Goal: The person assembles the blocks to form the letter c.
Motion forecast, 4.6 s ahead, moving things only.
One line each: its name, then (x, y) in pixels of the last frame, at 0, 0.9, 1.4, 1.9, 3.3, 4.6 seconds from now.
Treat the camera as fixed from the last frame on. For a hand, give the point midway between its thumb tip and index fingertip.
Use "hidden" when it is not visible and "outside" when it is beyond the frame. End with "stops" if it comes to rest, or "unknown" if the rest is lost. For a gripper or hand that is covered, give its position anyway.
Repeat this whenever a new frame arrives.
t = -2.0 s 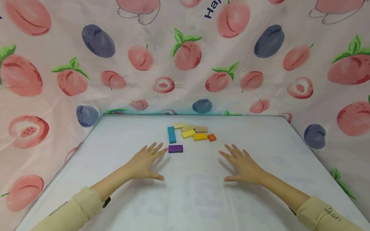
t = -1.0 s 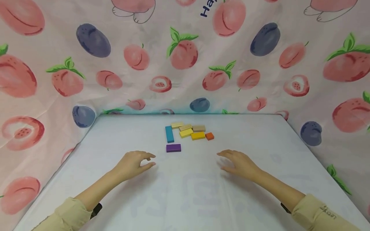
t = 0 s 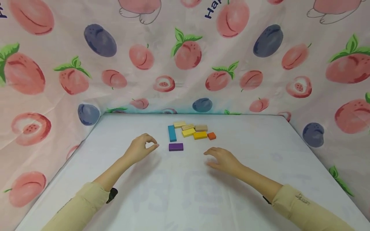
blue block: (172, 133) (172, 133) (172, 133) (172, 134) (166, 132) (175, 150)
purple block: (176, 147) (176, 147) (176, 147) (176, 147) (181, 152) (190, 170)
left hand: (159, 145) (170, 130) (170, 128) (173, 130) (167, 128) (177, 146)
right hand: (207, 159) (187, 150) (183, 144) (181, 146) (185, 151) (194, 171)

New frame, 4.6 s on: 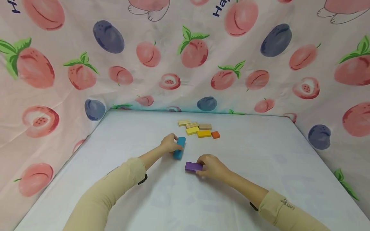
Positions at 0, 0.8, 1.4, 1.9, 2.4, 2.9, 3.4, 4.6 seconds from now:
purple block: (194, 167) (190, 170) (186, 168) stops
left hand: (181, 144) (180, 148) (180, 148) (181, 148) (180, 147) (181, 152) stops
right hand: (197, 169) (194, 171) (188, 172) stops

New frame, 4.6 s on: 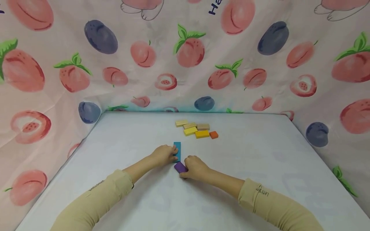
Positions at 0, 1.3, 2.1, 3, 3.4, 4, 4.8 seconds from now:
tan wooden block: (203, 126) (203, 126) (203, 126) (203, 126) (203, 126) (203, 126) (211, 124)
light yellow block: (190, 131) (190, 131) (190, 131) (190, 131) (190, 131) (190, 131) (202, 132)
golden yellow block: (202, 134) (202, 134) (202, 134) (202, 134) (202, 134) (202, 134) (215, 133)
small orange block: (214, 135) (214, 135) (214, 135) (214, 135) (214, 135) (214, 135) (224, 133)
left hand: (179, 154) (179, 162) stops
right hand: (185, 172) (184, 172) (189, 163) (189, 139) (185, 134) (183, 135) (197, 136)

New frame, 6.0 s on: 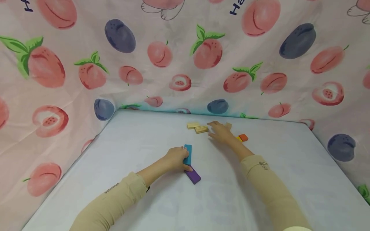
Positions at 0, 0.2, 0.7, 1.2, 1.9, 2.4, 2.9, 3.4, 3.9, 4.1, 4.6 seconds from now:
striped wooden block: (201, 130) (201, 130) (201, 130) (201, 129) (201, 130) (200, 130) (200, 128) (197, 130) (193, 136) stops
right hand: (209, 129) (206, 128) (203, 128) (204, 127) (205, 129) (204, 128) (203, 125) (202, 126) (197, 131) (196, 133) (194, 134)

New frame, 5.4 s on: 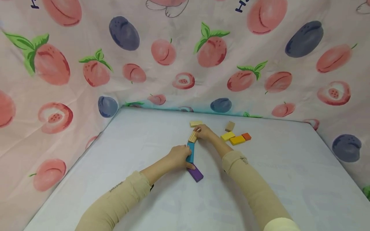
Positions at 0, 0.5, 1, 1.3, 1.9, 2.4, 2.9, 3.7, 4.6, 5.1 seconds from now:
pale wooden block: (196, 124) (196, 124) (196, 124) (196, 124) (196, 124) (196, 124) (196, 124) (196, 124) (198, 122) (202, 119)
right hand: (196, 133) (196, 133) (196, 133) (196, 133) (197, 130) (199, 128) (203, 118) (197, 121) (200, 121) (204, 118)

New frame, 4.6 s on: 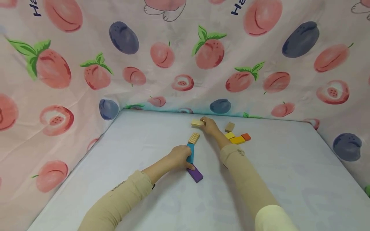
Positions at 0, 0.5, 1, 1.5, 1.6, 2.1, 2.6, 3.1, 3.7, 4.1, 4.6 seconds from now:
pale wooden block: (198, 123) (201, 120) (203, 120) (205, 124) (205, 125) (204, 128) stops
right hand: (200, 123) (204, 120) (206, 119) (209, 123) (210, 123) (208, 124) (208, 125) stops

